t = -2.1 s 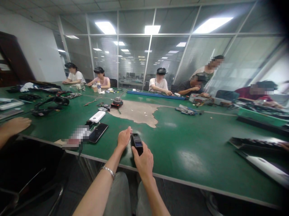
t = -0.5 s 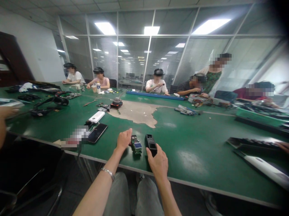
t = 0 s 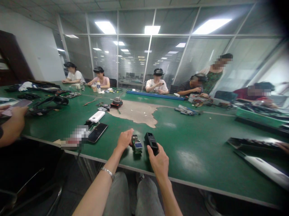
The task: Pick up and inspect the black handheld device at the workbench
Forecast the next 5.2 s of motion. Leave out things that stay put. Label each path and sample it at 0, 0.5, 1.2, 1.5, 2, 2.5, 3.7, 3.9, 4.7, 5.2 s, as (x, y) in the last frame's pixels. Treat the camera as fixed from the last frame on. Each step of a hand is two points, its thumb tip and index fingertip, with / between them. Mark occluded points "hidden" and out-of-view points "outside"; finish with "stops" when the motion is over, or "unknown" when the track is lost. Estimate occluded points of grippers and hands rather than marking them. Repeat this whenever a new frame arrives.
black handheld device casing: (151, 143) (138, 138) (136, 143) (136, 143) (137, 142) (136, 142) (155, 143) (155, 143) (155, 144) (146, 136)
right hand: (150, 146)/(155, 142) (138, 142)/(143, 138) (135, 148)/(141, 143) (135, 149)/(141, 141) (135, 147)/(141, 140) (135, 147)/(141, 140) (153, 147)/(160, 143) (152, 148)/(162, 142) (153, 147)/(160, 143) (145, 142)/(150, 137)

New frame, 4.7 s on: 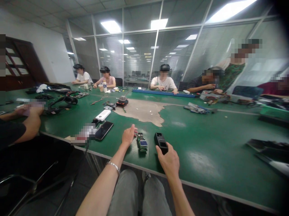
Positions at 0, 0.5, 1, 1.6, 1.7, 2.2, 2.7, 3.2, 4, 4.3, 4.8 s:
black handheld device casing: (161, 143) (151, 135) (142, 137) (141, 141) (142, 142) (142, 142) (154, 134) (158, 142) (156, 141) (148, 136) (141, 138)
right hand: (159, 146)/(167, 143) (150, 141)/(155, 136) (141, 140)/(146, 136) (140, 146)/(146, 140) (140, 147)/(148, 140) (140, 146)/(147, 141) (152, 140)/(158, 135) (157, 146)/(163, 142) (154, 145)/(160, 141) (148, 140)/(153, 135) (140, 142)/(146, 137)

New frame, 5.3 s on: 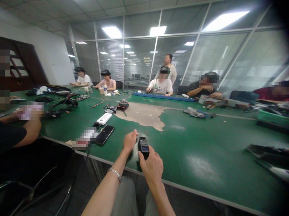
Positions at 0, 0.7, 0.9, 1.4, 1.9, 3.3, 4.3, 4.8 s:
black handheld device casing: (144, 147) (143, 147) (144, 144) (161, 145) (160, 149) (147, 142) (144, 147) (144, 147)
right hand: (142, 152)/(149, 146) (142, 151)/(148, 147) (142, 149)/(148, 144) (159, 149)/(166, 144) (159, 153)/(165, 148) (145, 146)/(152, 142) (142, 152)/(152, 146) (143, 151)/(149, 147)

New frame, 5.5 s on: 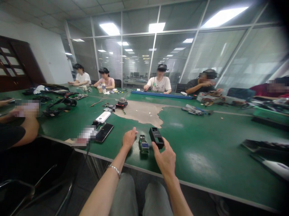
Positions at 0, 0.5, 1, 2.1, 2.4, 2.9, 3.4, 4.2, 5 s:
black handheld device casing: (156, 137) (161, 146) (160, 146) (144, 144) (144, 144) (144, 144) (144, 144) (144, 144) (159, 144)
right hand: (155, 143)/(162, 137) (160, 150)/(165, 145) (159, 151)/(169, 144) (143, 145)/(148, 142) (143, 150)/(149, 144) (142, 149)/(150, 141) (142, 148)/(148, 141) (143, 149)/(148, 141) (158, 148)/(164, 142)

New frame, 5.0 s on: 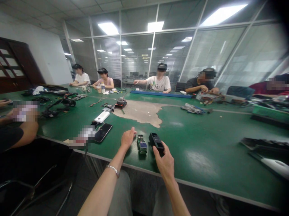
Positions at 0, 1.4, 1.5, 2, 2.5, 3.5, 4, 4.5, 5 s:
black handheld device casing: (156, 143) (151, 138) (145, 138) (142, 143) stops
right hand: (156, 147)/(162, 141) (150, 143)/(157, 137) (145, 143)/(153, 137) (140, 147)/(147, 141) (139, 147)/(147, 140) (140, 148)/(147, 141) stops

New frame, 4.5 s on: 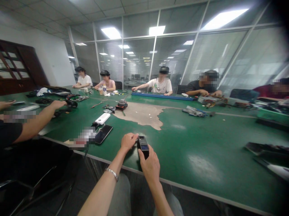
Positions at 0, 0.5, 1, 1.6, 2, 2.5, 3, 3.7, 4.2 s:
black handheld device casing: (143, 146) (143, 146) (152, 139) (157, 148) (156, 147) (157, 147) (144, 142) (143, 147) (144, 147)
right hand: (142, 150)/(147, 144) (141, 150)/(147, 145) (152, 145)/(157, 139) (154, 152)/(163, 146) (154, 152)/(163, 147) (156, 150)/(162, 147) (143, 145)/(148, 141) (140, 151)/(150, 143) (142, 153)/(151, 143)

